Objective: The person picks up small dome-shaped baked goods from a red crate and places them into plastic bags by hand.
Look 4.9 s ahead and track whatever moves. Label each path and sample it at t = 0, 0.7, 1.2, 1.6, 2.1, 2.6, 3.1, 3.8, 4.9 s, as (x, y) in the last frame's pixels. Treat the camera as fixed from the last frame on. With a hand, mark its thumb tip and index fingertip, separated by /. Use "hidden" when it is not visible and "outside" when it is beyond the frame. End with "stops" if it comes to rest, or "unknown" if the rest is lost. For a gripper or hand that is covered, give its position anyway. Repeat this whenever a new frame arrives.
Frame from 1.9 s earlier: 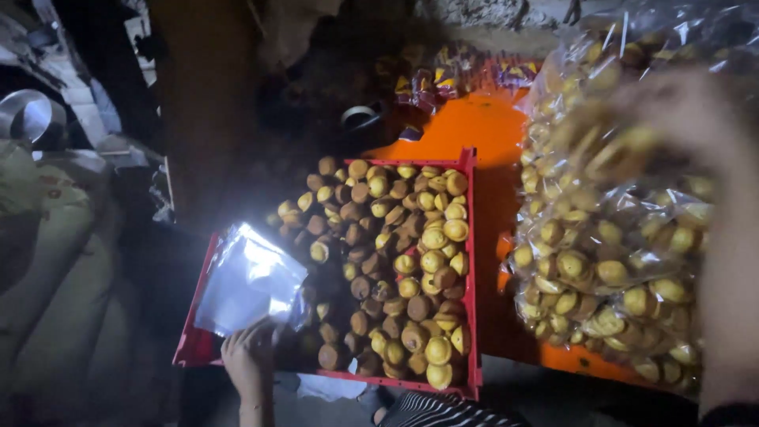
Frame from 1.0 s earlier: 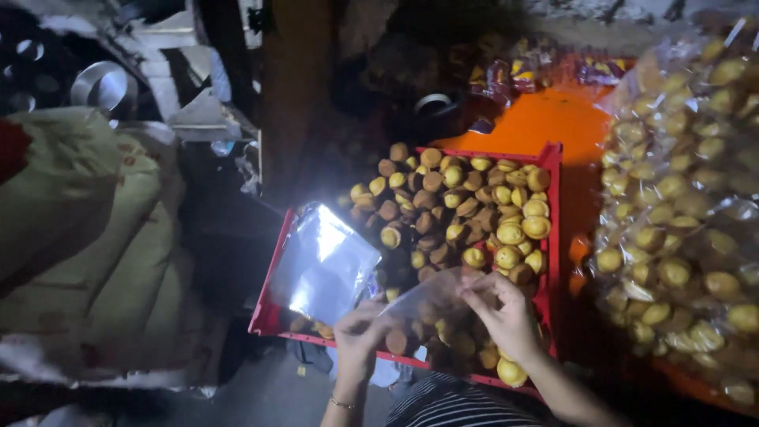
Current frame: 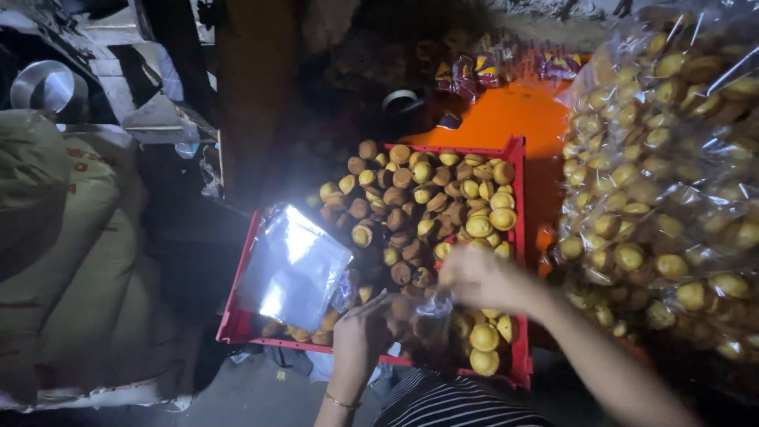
clear plastic bag: (417, 323) (416, 334) (411, 356) (402, 360) (399, 337) (403, 306) (436, 301) (438, 293) (646, 145)
handful of dome-shaped cakes: hidden (478, 214) (421, 215) (369, 216) (385, 261) (391, 292) (429, 303) (435, 299) (636, 149)
left hand: (377, 328)/(394, 307) (379, 342)/(388, 321) (366, 356)/(388, 344) (361, 356)/(387, 347) (365, 337)/(382, 318) (438, 348)/(447, 321) (418, 321)/(426, 282) (420, 313)/(428, 266) (304, 316)/(309, 310)
right hand: (461, 286)/(462, 294) (466, 231)/(473, 203) (424, 235)/(409, 206) (364, 213)/(376, 200) (383, 283)/(376, 247) (423, 330)/(409, 318) (469, 228)/(468, 207) (468, 262)/(464, 246) (667, 125)/(664, 114)

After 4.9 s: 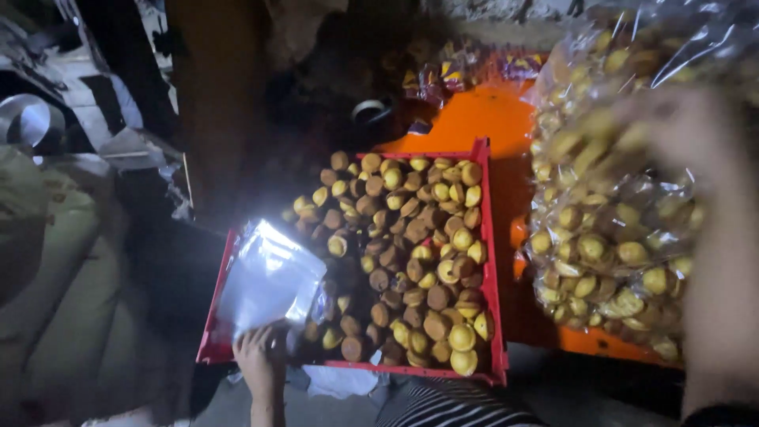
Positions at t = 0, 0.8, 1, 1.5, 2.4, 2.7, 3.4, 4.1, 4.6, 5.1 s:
clear plastic bag: (270, 285) (367, 337) (377, 346) (391, 367) (387, 356) (385, 361) (367, 368) (386, 367) (400, 347) (396, 322)
handful of dome-shaped cakes: hidden hidden hidden hidden (436, 228) (426, 221) (408, 224) (397, 265) (407, 222) (396, 322)
left hand: (285, 331)/(290, 325) (345, 339)/(346, 341) (371, 336)/(370, 342) (372, 366)/(372, 351) (346, 358)/(358, 344) (356, 357)/(359, 349) (336, 376)/(346, 359) (348, 368)/(360, 356) (363, 341)/(378, 328) (388, 344)/(402, 311)
right hand: (612, 120)/(609, 110) (391, 316)/(391, 309) (388, 357)/(405, 315) (404, 344)/(413, 344) (431, 240)/(427, 224) (429, 238)/(423, 208) (404, 237)/(402, 207) (409, 283)/(382, 268) (404, 234)/(405, 205) (426, 315)/(425, 305)

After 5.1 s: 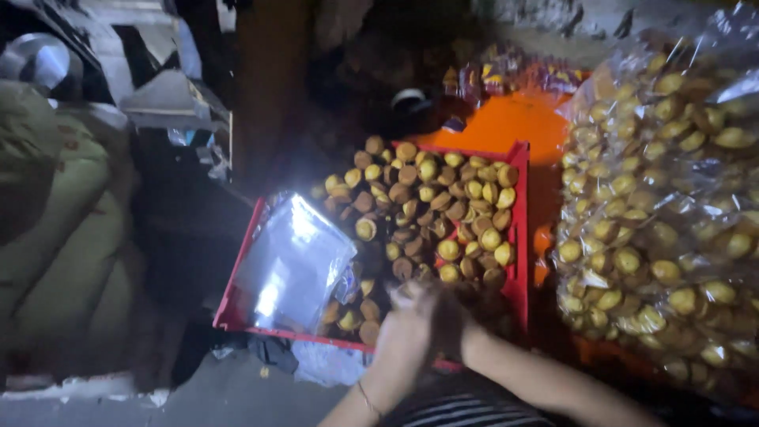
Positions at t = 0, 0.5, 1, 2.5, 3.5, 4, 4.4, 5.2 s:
clear plastic bag: (421, 306) (398, 337) (399, 327) hidden hidden (696, 193) (696, 193) (696, 154)
clear plastic bag: hidden hidden hidden (312, 257) (303, 265) (415, 363) (464, 349) (439, 343)
handful of dome-shaped cakes: (421, 306) (391, 329) (397, 330) hidden hidden hidden hidden hidden
left hand: (428, 323)/(446, 292) (376, 370)/(392, 317) (398, 338)/(409, 297) (335, 332)/(341, 311) (305, 294)/(307, 291) (399, 321)/(412, 314) (412, 317)/(403, 339) (390, 350)/(403, 330)
right hand: (442, 305)/(443, 295) (413, 325)/(411, 328) (410, 333)/(405, 337) (646, 102)/(644, 92) (362, 262)/(367, 241) (423, 329)/(429, 325) (503, 344)/(518, 350) (722, 114)/(713, 127)

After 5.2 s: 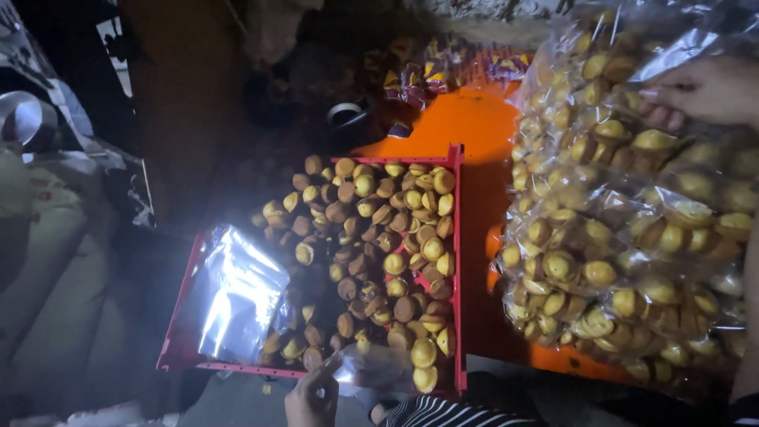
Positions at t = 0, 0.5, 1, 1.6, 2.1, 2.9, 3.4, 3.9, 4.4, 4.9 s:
clear plastic bag: (629, 140) (626, 140) (552, 117) hidden hidden hidden hidden hidden hidden hidden
clear plastic bag: (374, 368) (376, 370) (354, 394) outside outside (245, 393) (239, 395) (249, 393) (240, 399) (234, 402)
handful of dome-shaped cakes: hidden hidden hidden (375, 289) (322, 345) (323, 332) (345, 345) (324, 305) (314, 336) (299, 357)
left hand: (329, 378)/(340, 358) (328, 384)/(340, 364) (310, 409)/(323, 383) outside outside/(236, 408) (216, 391)/(239, 368) (217, 397)/(239, 373) (214, 395)/(241, 370) (218, 392)/(231, 374) (222, 400)/(232, 377)
right hand: (644, 96)/(640, 110) (639, 122)/(638, 114) (532, 126)/(524, 114) (384, 292)/(366, 280) (326, 355)/(309, 334) (315, 349)/(317, 343) (339, 379)/(343, 384) (321, 324)/(311, 306) (307, 354)/(308, 333) (294, 371)/(295, 353)

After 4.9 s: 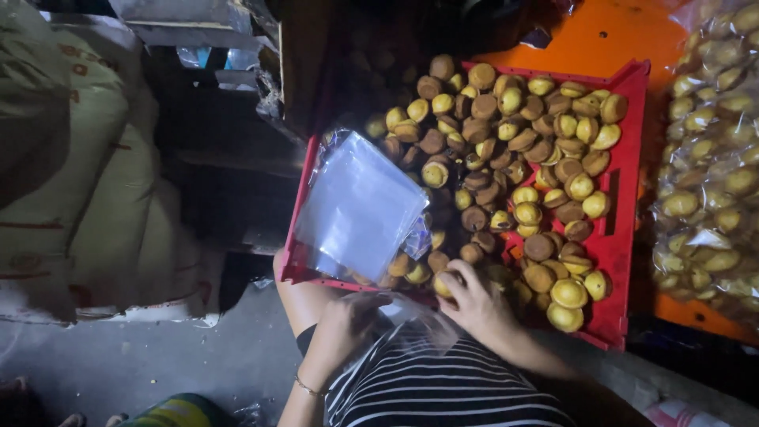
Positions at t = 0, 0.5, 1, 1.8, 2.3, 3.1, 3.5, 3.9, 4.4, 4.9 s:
clear plastic bag: (412, 325) (418, 332) (414, 320) (417, 317) (450, 306) (433, 278) (458, 290) (475, 293) (487, 284) outside
handful of dome-shaped cakes: (447, 283) (435, 265) (509, 236) (450, 283) (495, 237) (437, 285) (449, 291) (472, 296) (478, 282) outside
left hand: (381, 320)/(391, 298) (376, 327)/(392, 301) (371, 312)/(391, 295) (377, 318)/(406, 297) (426, 299)/(440, 279) (438, 316)/(465, 272) (436, 310)/(458, 266) (451, 314)/(482, 265) (458, 299)/(496, 257) (429, 260)/(420, 246)
right hand: (439, 297)/(444, 279) (434, 283)/(427, 261) (490, 251)/(509, 226) (456, 292)/(448, 285) (474, 265)/(494, 223) (457, 302)/(447, 287) (471, 255)/(473, 233) (512, 290)/(523, 277) (478, 297)/(473, 279) outside

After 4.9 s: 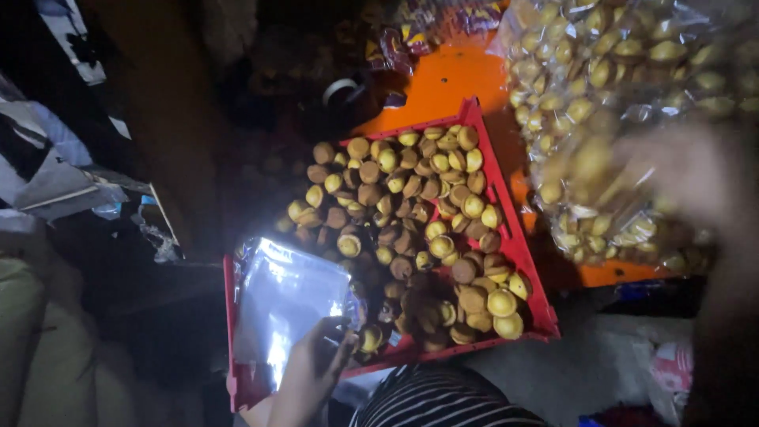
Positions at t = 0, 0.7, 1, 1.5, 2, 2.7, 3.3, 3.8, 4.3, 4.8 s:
clear plastic bag: (294, 308) (375, 346) (395, 355) (381, 346) (387, 350) (390, 350) (389, 316) (411, 334) (413, 327) (407, 336)
handful of dome-shaped cakes: hidden hidden hidden (438, 224) (379, 227) (394, 215) (378, 306) (399, 342) (400, 334) (400, 340)
left hand: (359, 339)/(350, 326) (379, 336)/(374, 333) (358, 350)/(364, 361) (337, 367)/(352, 345) (345, 371)/(362, 356) (350, 368)/(374, 345) (418, 340)/(428, 313) (385, 369)/(393, 313) (386, 356)/(388, 303) (398, 362)/(409, 311)
right hand: (594, 172)/(599, 176) (387, 366)/(389, 340) (421, 322)/(448, 329) (437, 234)/(437, 216) (380, 248)/(373, 219) (401, 238)/(385, 204) (387, 328)/(368, 312) (441, 244)/(446, 249) (444, 253)/(430, 234) (411, 339)/(413, 331)

